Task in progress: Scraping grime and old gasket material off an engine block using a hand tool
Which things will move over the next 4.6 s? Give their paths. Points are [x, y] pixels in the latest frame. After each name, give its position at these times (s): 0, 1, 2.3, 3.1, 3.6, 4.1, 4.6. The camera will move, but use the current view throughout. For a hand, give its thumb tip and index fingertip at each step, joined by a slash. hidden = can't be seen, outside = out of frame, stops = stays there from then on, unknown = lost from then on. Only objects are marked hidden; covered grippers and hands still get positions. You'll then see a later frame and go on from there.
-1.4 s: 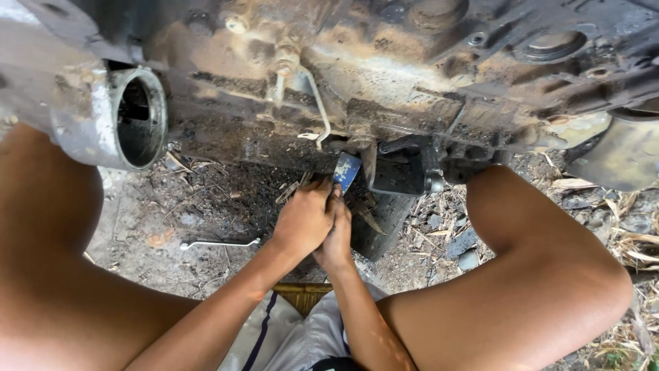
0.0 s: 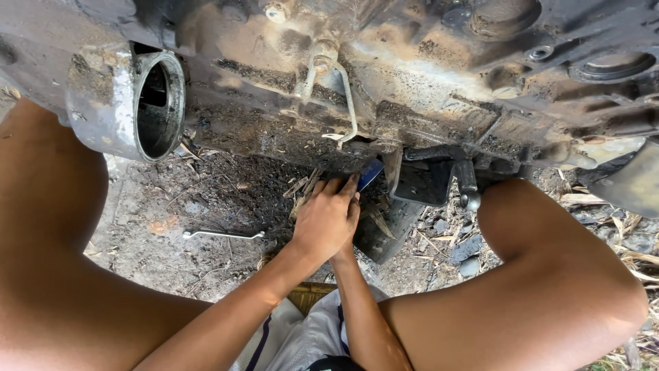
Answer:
left hand: [353, 200]/[356, 177] [355, 202]/[351, 185] [364, 199]/[357, 187] [367, 187]/[361, 190] [379, 189]/[366, 192] [368, 195]/[355, 191] [384, 197]/[355, 182]
right hand: [340, 198]/[342, 193] [356, 204]/[356, 202] [355, 188]/[355, 191] [363, 184]/[358, 187] [360, 186]/[367, 178] [361, 188]/[361, 175] [358, 192]/[355, 183]

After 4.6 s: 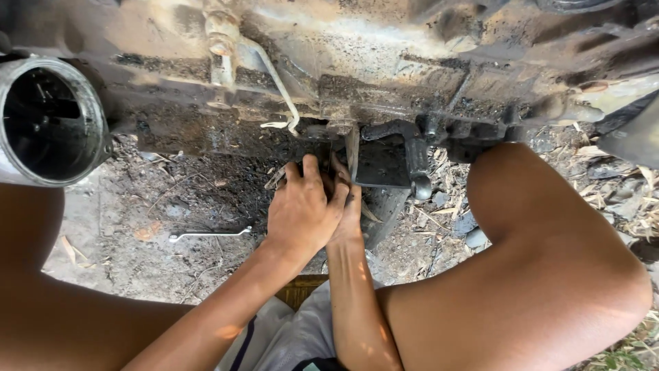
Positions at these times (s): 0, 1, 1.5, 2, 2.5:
left hand: [344, 184]/[314, 171] [331, 195]/[320, 190] [320, 182]/[315, 169] [314, 177]/[316, 173] [312, 193]/[315, 188]
right hand: [329, 178]/[325, 169] [331, 162]/[323, 161] [338, 160]/[336, 172] [341, 158]/[333, 165] [327, 169]/[317, 174]

